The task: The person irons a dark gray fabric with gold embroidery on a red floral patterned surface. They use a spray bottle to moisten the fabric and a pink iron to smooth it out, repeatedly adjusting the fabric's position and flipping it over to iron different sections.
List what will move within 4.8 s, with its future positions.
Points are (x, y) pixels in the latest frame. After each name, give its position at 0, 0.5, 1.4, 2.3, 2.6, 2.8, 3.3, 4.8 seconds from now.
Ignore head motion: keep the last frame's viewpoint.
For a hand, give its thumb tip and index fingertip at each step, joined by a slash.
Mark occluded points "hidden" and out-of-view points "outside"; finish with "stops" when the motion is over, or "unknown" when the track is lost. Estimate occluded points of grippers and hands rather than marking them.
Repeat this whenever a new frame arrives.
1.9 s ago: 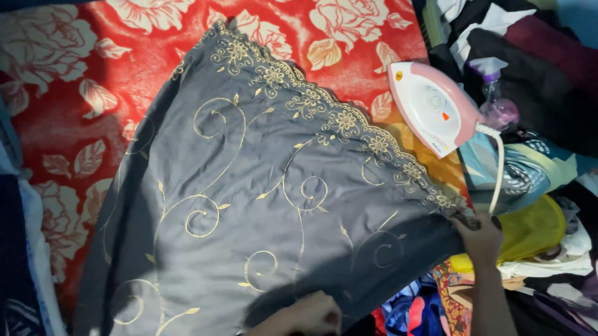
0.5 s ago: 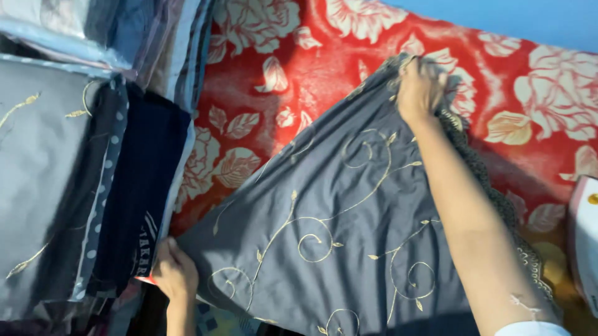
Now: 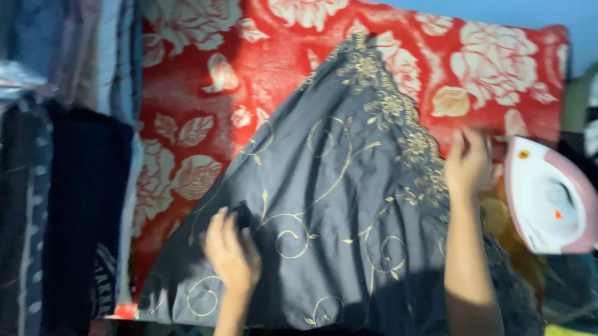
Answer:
dark gray fabric with gold embroidery: (336, 210) (340, 195) (355, 209) (334, 215) (327, 211) (327, 211) (327, 225) (322, 244)
pink and white iron: (551, 198) (551, 198) (540, 197) (401, 233) (392, 234) (399, 217) (389, 226) (308, 204)
left hand: (246, 233)/(232, 214) (392, 224)/(384, 185) (240, 225)/(209, 213) (182, 207)/(183, 216) (174, 211)/(180, 218) (174, 211)/(179, 217) (314, 225)/(320, 199) (240, 230)/(201, 203)
right hand: (451, 137)/(457, 134) (474, 192)/(489, 208) (565, 153)/(573, 155) (386, 207)/(400, 222) (378, 215)/(393, 228) (388, 189)/(397, 204) (369, 206)/(379, 211) (260, 199)/(278, 197)

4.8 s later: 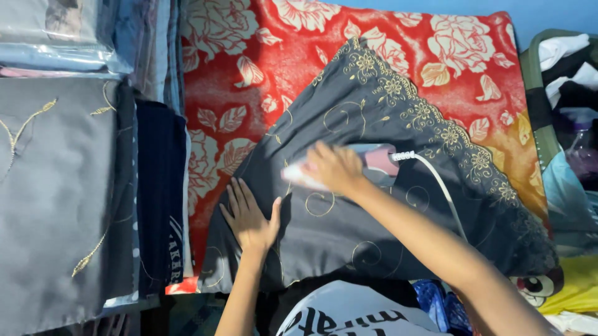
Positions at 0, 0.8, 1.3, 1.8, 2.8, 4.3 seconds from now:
dark gray fabric with gold embroidery: (360, 201) (367, 187) (363, 190) (360, 198) (365, 184) (374, 169)
pink and white iron: (341, 166) (300, 158) (298, 163) (369, 165) (457, 179) (448, 128)
left hand: (282, 200)/(243, 181) (261, 203)/(231, 184) (257, 198)/(232, 183) (297, 167)/(282, 142) (311, 169)/(291, 143) (314, 165)/(294, 139)
right hand: (301, 162)/(317, 158) (254, 147)/(263, 136) (249, 157)/(258, 148) (332, 152)/(343, 145) (426, 162)/(439, 156) (422, 106)/(440, 104)

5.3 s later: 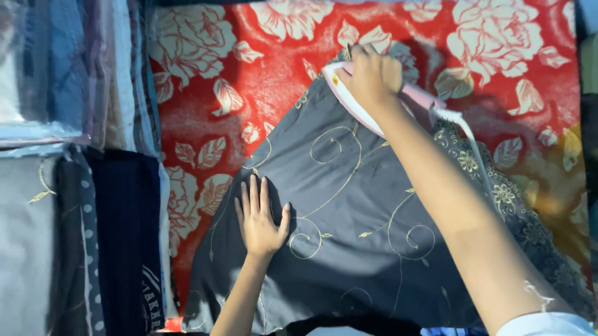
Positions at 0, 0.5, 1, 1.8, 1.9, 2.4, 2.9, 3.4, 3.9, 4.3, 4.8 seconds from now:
dark gray fabric with gold embroidery: (350, 210) (351, 221) (349, 203) (345, 205) (341, 205) (345, 206) (333, 212) (327, 208) (326, 210) (325, 212) (321, 218)
pink and white iron: (378, 101) (463, 175) (454, 241) (399, 188) (392, 179) (378, 169) (342, 155) (316, 136) (295, 136) (282, 152) (274, 157)
left hand: (288, 208)/(262, 180) (285, 210)/(261, 182) (286, 128)/(278, 125) (305, 80)/(299, 79) (304, 79)/(300, 79) (312, 162)/(291, 134) (293, 178)/(260, 159) (295, 177)/(256, 157) (281, 183)/(240, 167) (265, 193)/(222, 180) (261, 193)/(218, 182)
right hand: (342, 71)/(357, 54) (436, 129)/(455, 130) (418, 222)/(430, 208) (378, 167)/(380, 157) (366, 162)/(369, 153) (352, 149)/(357, 142) (314, 131)/(318, 124) (286, 123)/(290, 112) (262, 130)/(266, 123) (247, 163)/(246, 154) (237, 159)/(242, 152)

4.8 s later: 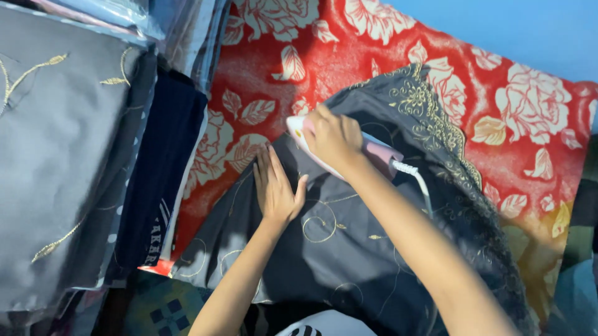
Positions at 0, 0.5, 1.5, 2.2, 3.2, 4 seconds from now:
dark gray fabric with gold embroidery: (360, 224) (355, 220) (357, 223) (355, 246) (361, 224) (380, 220)
pink and white iron: (341, 149) (386, 142) (389, 149) (384, 221) (425, 264) (543, 273)
left hand: (308, 178)/(270, 149) (308, 175)/(291, 146) (304, 175)/(289, 147) (301, 176)/(289, 149) (300, 164)/(282, 142) (308, 170)/(307, 150)
right hand: (304, 136)/(311, 131) (358, 105)/(373, 104) (364, 117)/(375, 111) (351, 217)/(354, 200) (410, 231)/(419, 224) (543, 241)/(563, 240)

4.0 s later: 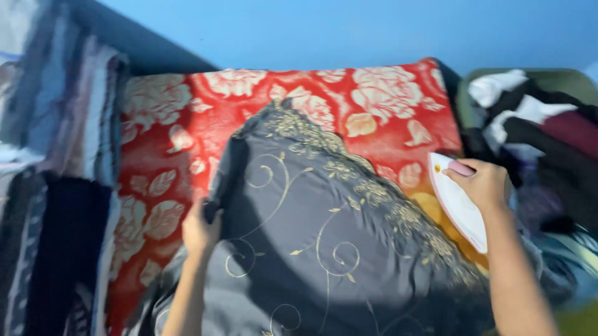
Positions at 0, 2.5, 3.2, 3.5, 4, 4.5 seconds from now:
dark gray fabric with gold embroidery: (308, 229) (255, 151) (269, 202) (272, 199) (262, 193) (255, 215)
pink and white iron: (467, 201) hidden hidden hidden hidden (458, 212)
left hand: (219, 217)/(208, 201) outside (170, 210)/(150, 187) (126, 184)/(124, 184) (66, 202)/(75, 197) (217, 221)/(228, 223)

